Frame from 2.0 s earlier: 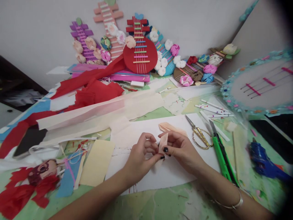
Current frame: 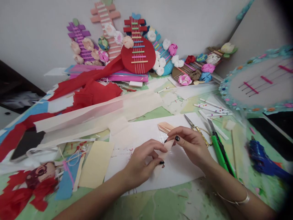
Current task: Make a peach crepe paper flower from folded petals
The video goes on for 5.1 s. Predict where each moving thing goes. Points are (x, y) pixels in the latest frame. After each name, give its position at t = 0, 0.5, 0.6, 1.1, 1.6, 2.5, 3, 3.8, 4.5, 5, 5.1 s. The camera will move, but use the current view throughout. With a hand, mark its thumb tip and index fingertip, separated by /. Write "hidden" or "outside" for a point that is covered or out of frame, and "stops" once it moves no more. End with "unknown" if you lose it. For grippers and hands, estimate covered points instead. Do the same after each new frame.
folded peach crepe paper petal: (164, 153) (164, 153) (164, 154) (162, 154) (163, 149) (160, 138) (159, 137) (158, 141) (160, 144) (158, 135) (158, 135)
small pale peach crepe paper sheet: (121, 131) (121, 131) (121, 131) (121, 131) (121, 131) (121, 131) (121, 131) (121, 131) (121, 131) (119, 124) (119, 125)
left hand: (161, 158)/(167, 154) (162, 159)/(166, 154) (162, 159)/(166, 154) (162, 154)/(163, 153) (160, 151)/(159, 141) (150, 140)/(145, 136) (147, 138)/(144, 135) (155, 145)/(153, 133) (156, 144)/(157, 145) (121, 124)/(117, 115) (121, 125)/(116, 117)
right hand: (175, 137)/(170, 136) (172, 141)/(172, 141) (172, 141)/(173, 142) (175, 136)/(172, 132) (168, 141)/(168, 140) (172, 135)/(173, 135) (174, 136)/(172, 135) (170, 140)/(169, 140) (167, 144)/(164, 145) (168, 138)/(166, 134) (168, 138)/(166, 133)

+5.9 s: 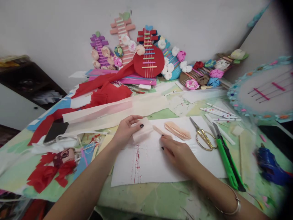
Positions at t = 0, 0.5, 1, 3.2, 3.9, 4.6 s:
small pale peach crepe paper sheet: (142, 130) (151, 135) (156, 150) (150, 144) (146, 151) (148, 152)
gold-handled scissors: (201, 133) (201, 133) (201, 133) hidden (177, 155) (174, 156)
left hand: (144, 125)/(142, 118) (151, 130)/(150, 123) (142, 120)/(163, 137) (155, 142)/(154, 143) (152, 144)/(158, 141) (153, 145)/(158, 142)
right hand: (166, 148)/(160, 143) (159, 152)/(158, 137) (167, 155)/(166, 149) unknown

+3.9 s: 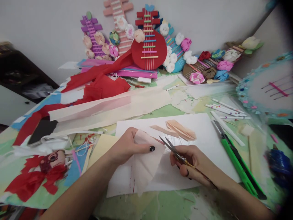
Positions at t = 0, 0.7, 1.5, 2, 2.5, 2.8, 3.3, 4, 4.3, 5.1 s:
small pale peach crepe paper sheet: (147, 159) (149, 160) (149, 160) (148, 160) (148, 160) (148, 160) (148, 160) (148, 160) (148, 160) (153, 166)
left hand: (154, 149)/(160, 144) (155, 150)/(161, 145) (157, 150)/(162, 146) (155, 151)/(160, 147) (156, 151)/(163, 146) (155, 150)/(163, 146) (156, 150)/(162, 147) (156, 151)/(160, 148) (156, 150)/(160, 147) (161, 156)/(168, 151)
right hand: (176, 171)/(176, 168) (171, 170)/(176, 170) (171, 173)/(180, 173) (173, 174)/(178, 171) (174, 174)/(180, 172) (174, 173)/(180, 172) (172, 172)/(182, 172) (170, 175)/(185, 173) (173, 176)/(184, 173) (171, 175)/(179, 172)

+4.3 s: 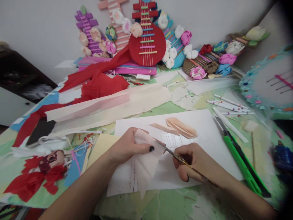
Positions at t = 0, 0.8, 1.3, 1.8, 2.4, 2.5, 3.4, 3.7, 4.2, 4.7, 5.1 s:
small pale peach crepe paper sheet: (147, 159) (152, 165) (152, 165) (152, 165) (155, 168) (155, 168) (156, 170) stops
left hand: (155, 149)/(160, 146) (161, 155)/(168, 150) (161, 156)/(168, 151) (162, 155)/(168, 151) (163, 158)/(170, 152) (163, 158)/(171, 152) (162, 161)/(171, 154) (161, 161)/(172, 154) (163, 162)/(172, 151) stops
right hand: (173, 175)/(185, 171) (172, 174)/(180, 171) (168, 174)/(184, 171) (170, 175)/(184, 171) (172, 173)/(179, 173) (172, 173)/(179, 173) (166, 174)/(184, 170) (170, 172)/(184, 170) (170, 170)/(183, 169) (166, 172)/(181, 169) (163, 171)/(182, 169)

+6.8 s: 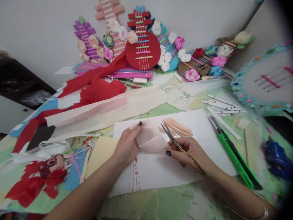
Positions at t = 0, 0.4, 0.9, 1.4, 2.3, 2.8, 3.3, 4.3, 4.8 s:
small pale peach crepe paper sheet: (152, 138) (153, 138) (167, 167) (164, 180) (158, 155) (150, 156) (151, 143) (153, 146) (153, 146)
gold-handled scissors: (177, 145) (180, 142) (187, 145) (176, 156) (179, 150) (179, 153) (182, 146) (174, 157) (174, 157)
left hand: (144, 124)/(149, 123) (144, 125)/(149, 122) (152, 141)/(154, 130) (173, 178)/(164, 170) (165, 156)/(160, 154) (156, 148)/(151, 146) (153, 133)/(148, 139) (158, 139)/(155, 141) (158, 139)/(154, 143)
right hand: (166, 152)/(167, 150) (168, 146)/(169, 145) (175, 156)/(176, 156) (169, 166)/(168, 168) (169, 159)/(172, 159) (171, 164)/(179, 165) (170, 149)/(172, 155) (159, 161)/(168, 164) (157, 163)/(168, 165)

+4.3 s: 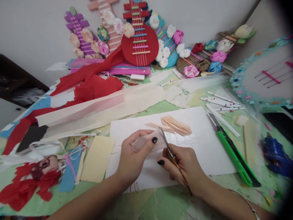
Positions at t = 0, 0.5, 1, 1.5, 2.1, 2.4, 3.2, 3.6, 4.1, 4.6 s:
small pale peach crepe paper sheet: (150, 145) (150, 146) (150, 145) (147, 144) (146, 145) (146, 143) (145, 139) stops
gold-handled scissors: (172, 156) (172, 156) (172, 156) (182, 147) (173, 160) (173, 160) (171, 160) (171, 160) (171, 159) (172, 157)
left hand: (155, 138)/(153, 140) (155, 138)/(152, 142) (155, 137)/(152, 142) (145, 128)/(142, 133) (139, 126)/(137, 134) stops
right hand: (157, 161)/(166, 164) (155, 163)/(167, 164) (154, 163)/(168, 166) (168, 152)/(176, 155) (158, 172)/(172, 170) (157, 168)/(172, 171) (155, 169)/(170, 171) (155, 168)/(171, 171) (154, 169)/(171, 171) (157, 163)/(174, 168)

